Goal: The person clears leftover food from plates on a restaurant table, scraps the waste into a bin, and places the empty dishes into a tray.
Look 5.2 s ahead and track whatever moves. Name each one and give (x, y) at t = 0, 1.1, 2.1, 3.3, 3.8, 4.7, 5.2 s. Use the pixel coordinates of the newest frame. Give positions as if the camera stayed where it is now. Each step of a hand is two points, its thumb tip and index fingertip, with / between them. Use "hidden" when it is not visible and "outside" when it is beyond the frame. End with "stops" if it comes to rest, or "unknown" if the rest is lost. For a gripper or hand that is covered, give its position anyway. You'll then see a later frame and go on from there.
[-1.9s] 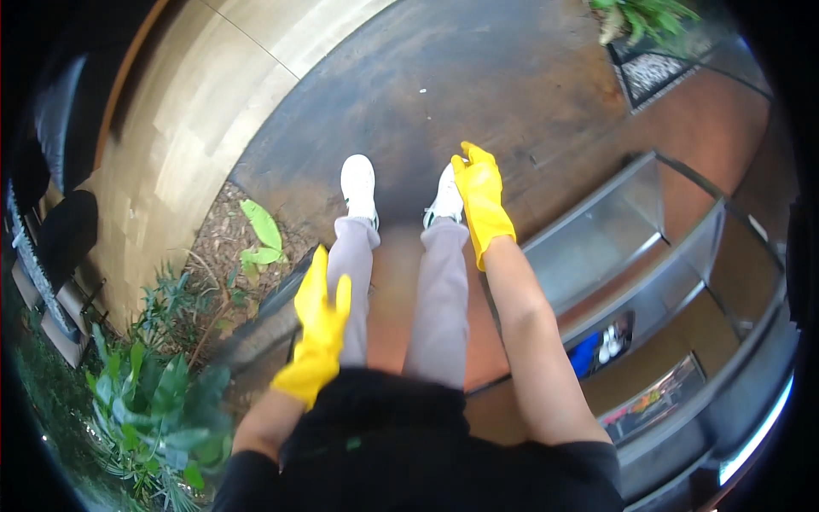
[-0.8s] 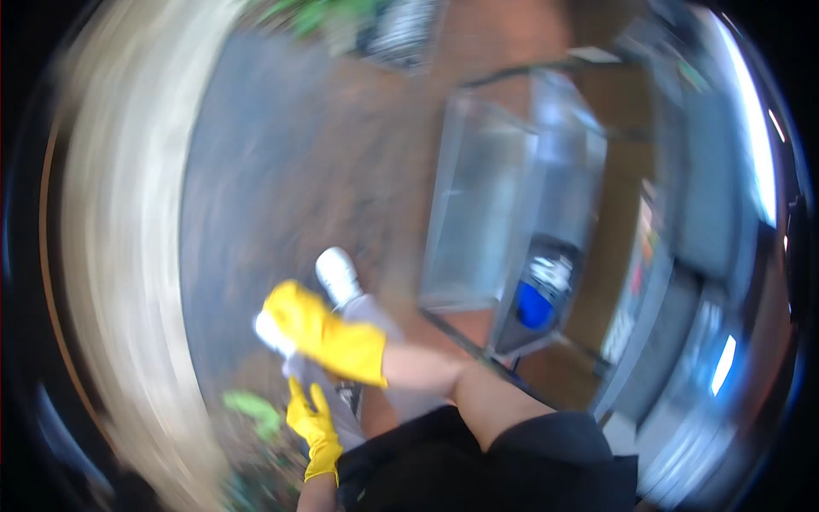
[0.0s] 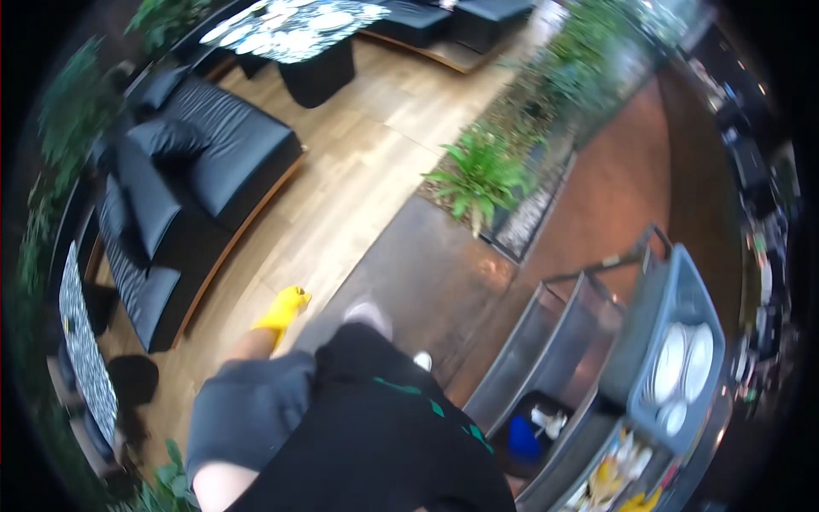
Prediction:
empty white plate: (346, 54) (219, 77) hidden (301, 29) stops
metal serving tongs: hidden (224, 124) hidden hidden (201, 67) (220, 35) (240, 44)
white plate with egg crumbs: (331, 17) (331, 17) (331, 17) (331, 17) (214, 60) (214, 41) (228, 36)
red cherry tomatoes: (339, 19) (339, 19) (339, 19) (339, 19) (223, 67) (219, 43) (247, 43)
fried egg: hidden (154, 64) (154, 64) (154, 64) (220, 59) (220, 28) (242, 25)
left hand: (306, 299)/(301, 299) (230, 143)/(235, 154) (204, 80)/(204, 84) (201, 71)/(201, 74) (199, 73)/(202, 78) (204, 51)/(205, 54) (219, 44)/(221, 47)
right hand: (611, 441)/(623, 439) (384, 56)/(385, 62) (229, 53)/(229, 52) (256, 16)/(262, 19) (205, 65)/(207, 65) (221, 36)/(223, 35) (240, 44)/(244, 46)

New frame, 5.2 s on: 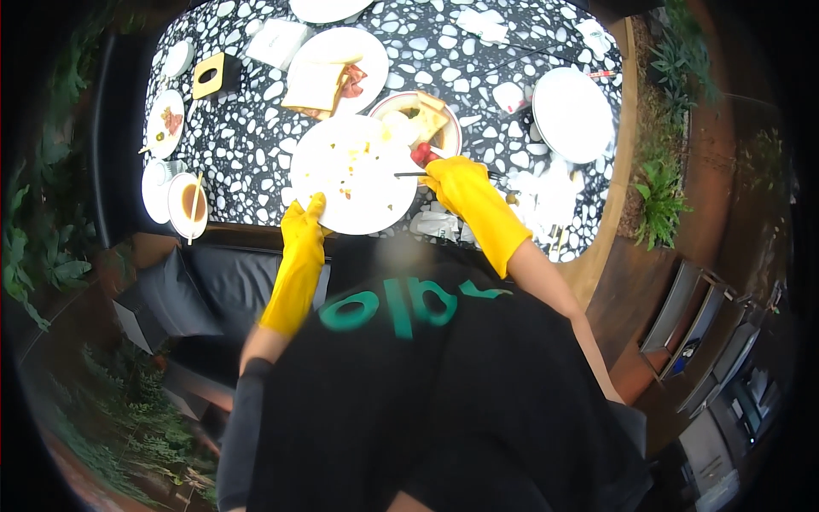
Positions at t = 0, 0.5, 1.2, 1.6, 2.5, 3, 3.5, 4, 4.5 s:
metal serving tongs: (409, 173) (452, 164) (617, 217) (506, 130) (467, 171) (475, 155) (482, 172) (478, 172) (471, 165)
white plate with egg crumbs: (354, 174) (378, 168) (567, 114) (573, 114) stops
red-rimmed broth bowl: (188, 205) (188, 205) (188, 205) (188, 205) (188, 205) (187, 202) (201, 202) (219, 206) (309, 159)
pair of wooden chopsticks: (196, 207) (196, 207) (196, 207) (196, 207) (196, 207) (196, 204) (206, 245) (220, 252) (270, 201)
left hand: (320, 194)/(319, 190) (315, 182)/(312, 177) (540, 120)/(528, 122) (261, 112)/(266, 116) (283, 154)/(289, 158) (190, 215)/(186, 206) (203, 227)/(211, 235) (222, 230)/(226, 232) (290, 181)/(290, 181)
right hand: (424, 182)/(430, 176) (472, 184)/(466, 186) (607, 223)/(589, 220) (490, 146)/(500, 152) (458, 183)/(467, 176) (461, 168)/(472, 183) (473, 186)/(481, 199) (467, 184)/(479, 194) (474, 178)/(485, 184)

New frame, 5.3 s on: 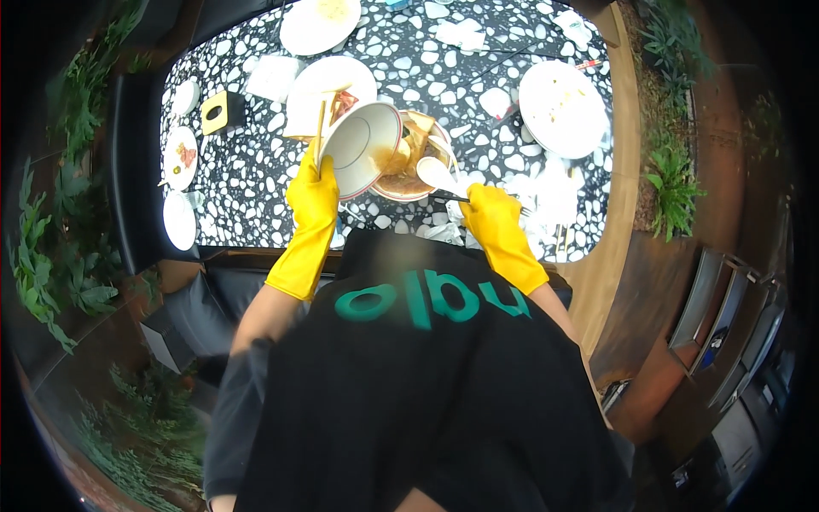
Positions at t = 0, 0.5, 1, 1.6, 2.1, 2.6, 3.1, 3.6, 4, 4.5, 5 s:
metal serving tongs: (453, 188) (484, 185) (476, 176) (439, 143) (217, 133) (204, 132) (272, 65) (643, 164) (639, 170) (515, 115) (400, 181)
red-rimmed broth bowl: (360, 151) (409, 65) (435, 58) stops
pair of wooden chopsticks: (317, 151) (361, 82) (354, 74) (172, 266) (194, 261) (170, 280) (163, 196) (481, 106) (479, 73) (358, 207) (342, 211)
empty white plate: (179, 220) (179, 220) (179, 220) (179, 220) (189, 229) (162, 243) (186, 163) (516, 81) (563, 108) stops
white ham plate: (180, 157) (180, 157) (180, 157) (180, 157) (185, 158) (170, 157) (193, 94) (586, 108) (589, 128) (421, 150) (354, 187)
pair of wooden chopsticks: (171, 179) (171, 179) (171, 179) (171, 179) (178, 177) (163, 178) (173, 127) (557, 121) (564, 144) (437, 185) (356, 254)
ham slices with scraps: (186, 155) (186, 155) (186, 155) (186, 155) (196, 152) (184, 150) (229, 82) (596, 126) (593, 142) (429, 133) (360, 167)
left hand: (330, 159)/(317, 146) (378, 90)/(371, 86) (368, 89)/(374, 90) (176, 255)/(184, 263) (196, 249)/(201, 252) (173, 268)/(180, 268) (181, 185)/(185, 185) (503, 99)/(496, 101) (497, 74)/(489, 86) (381, 198)/(388, 174) (347, 212)/(342, 204)
right hand: (463, 202)/(474, 201) (473, 193)/(479, 202) (466, 186)/(470, 198) (422, 171)/(443, 160) (214, 149)/(221, 148) (197, 149)/(204, 150) (253, 92)/(269, 94) (617, 164)/(610, 169) (621, 174)/(613, 178) (494, 135)/(515, 136) (411, 200)/(426, 169)

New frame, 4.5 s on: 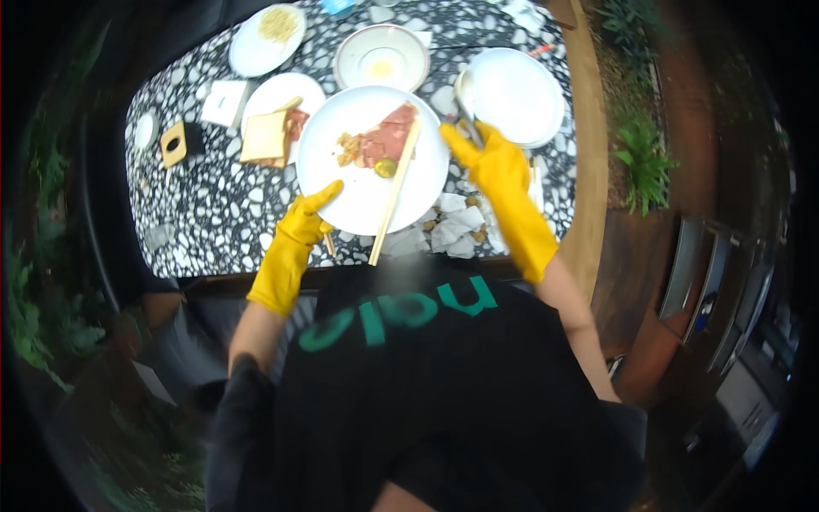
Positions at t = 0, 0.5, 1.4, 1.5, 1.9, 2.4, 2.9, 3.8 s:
metal serving tongs: (466, 113) (358, 192) (350, 217) (395, 197) (481, 173) (511, 208) (491, 169) (416, 89)
pair of wooden chopsticks: (317, 224) (301, 230) (270, 241) (256, 252) (327, 197) (445, 98) (296, 141) (247, 137)
white ham plate: (372, 160) (312, 203) (306, 219) (302, 222) (396, 164) (498, 92) (521, 94) (521, 94)
pair of wooden chopsticks: (394, 192) (318, 272) (296, 282) (278, 286) (350, 234) (473, 180) (456, 173) (456, 173)
ham slices with scraps: (383, 140) (317, 182) (356, 168) stops
left hand: (339, 212)/(344, 186) (308, 230)/(303, 222) (300, 236)/(294, 228) (285, 238)/(279, 232) (349, 168)/(347, 169) (472, 96)/(457, 91) (311, 143)/(312, 138) (257, 136)/(259, 137)
right hand: (444, 136)/(469, 133) (371, 210)/(383, 177) (363, 232)/(369, 232) (410, 217)/(415, 217) (484, 187)/(492, 185) (510, 220)/(511, 216) (474, 176)/(482, 181) (403, 98)/(406, 118)

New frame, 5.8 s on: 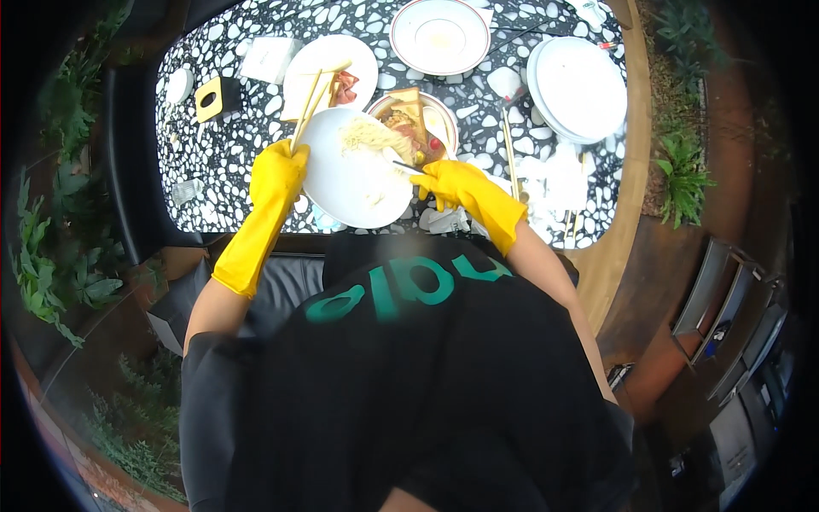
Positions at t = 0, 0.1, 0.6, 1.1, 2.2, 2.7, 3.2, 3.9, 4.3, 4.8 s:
metal serving tongs: (404, 166) (411, 163) (393, 146) (343, 166) (391, 170) (380, 179) (609, 191) (482, 110) (481, 129) (474, 126)
pair of wooden chopsticks: (302, 125) (308, 123) (311, 120) (311, 122) (277, 122) (288, 99) (503, 57) (247, 150) (264, 112) (293, 130)
white noodle plate: (354, 168) (359, 167) (349, 172) (346, 170) (327, 176) (341, 157) (549, 84) (576, 86) stops
ham sandwich: (312, 95) (312, 95) (312, 95) (312, 95) (312, 95) (312, 95) (312, 95) (312, 95) (312, 95) (330, 112)
leftover noodles: (376, 138) (387, 131) (402, 127) (402, 127) (402, 127) (402, 127) (402, 127) (402, 127) (402, 127) (407, 132)
left hand: (304, 145)/(303, 156) (306, 145)/(305, 162) (300, 146)/(296, 160) (301, 143)/(297, 152) (274, 145)/(272, 155) (284, 130)/(281, 134) (507, 75)/(499, 79) (257, 146)/(268, 144) (276, 107)/(283, 103) (309, 127)/(312, 126)
right hand: (414, 178)/(429, 196) (420, 177)/(436, 196) (398, 164)/(412, 186) (363, 183)/(372, 200) (410, 184)/(418, 191) (404, 188)/(410, 203) (593, 199)/(570, 199) (465, 120)/(476, 121) (467, 141)/(477, 156) (450, 148)/(453, 153)

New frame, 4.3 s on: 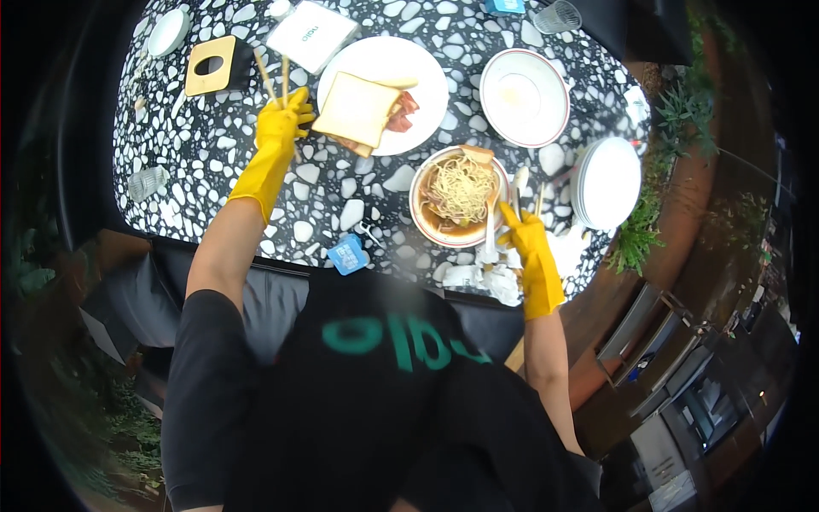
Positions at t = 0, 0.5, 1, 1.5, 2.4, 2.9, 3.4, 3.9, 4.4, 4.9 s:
metal serving tongs: (517, 196) (509, 189) (552, 235) (594, 321) (618, 410) (621, 439) (637, 436) (642, 427) (643, 425) (649, 424)
pair of wooden chopsticks: (278, 100) (304, 131) (314, 151) (519, 208) (681, 289) (692, 370) (685, 385) (689, 400) (704, 351) (669, 402)
white sandwich plate: (383, 96) (383, 110) (390, 113) (491, 204) (674, 319) (681, 390) (675, 397) (680, 403) (699, 365) (689, 400)
ham sandwich: (360, 111) (369, 131) (374, 136) (464, 234) (672, 324) (682, 393) (675, 401) (668, 406) stops
red-rimmed bowl of leftovers: (459, 196) (458, 194) (511, 242) (597, 308) (643, 399) (641, 428) (654, 427) (656, 419) (656, 418) (664, 422)
white soup spoon: (491, 228) (484, 222) (525, 281) (577, 344) (628, 405) (628, 431) (643, 430) (647, 423) (648, 423) (654, 424)
leftover noodles: (459, 189) (458, 187) (509, 227) (600, 299) (643, 400) (642, 430) (655, 429) (657, 420) (656, 418) (664, 421)
left hand: (296, 99)/(303, 95) (325, 132)/(328, 132) (326, 149)/(325, 144) (484, 168)/(470, 142) (677, 294)/(675, 289) (689, 374)/(688, 373) (682, 390)/(683, 387) (688, 401)/(690, 399) (700, 353)/(699, 350) (670, 408)/(665, 401)
right hand: (503, 206)/(503, 219) (482, 205)/(478, 207) (520, 253)/(512, 246) (575, 319)/(566, 315) (624, 401)/(621, 396) (626, 432)/(624, 428) (641, 430)/(639, 427) (645, 421)/(642, 419) (646, 420)/(643, 418) (652, 420)/(650, 416)

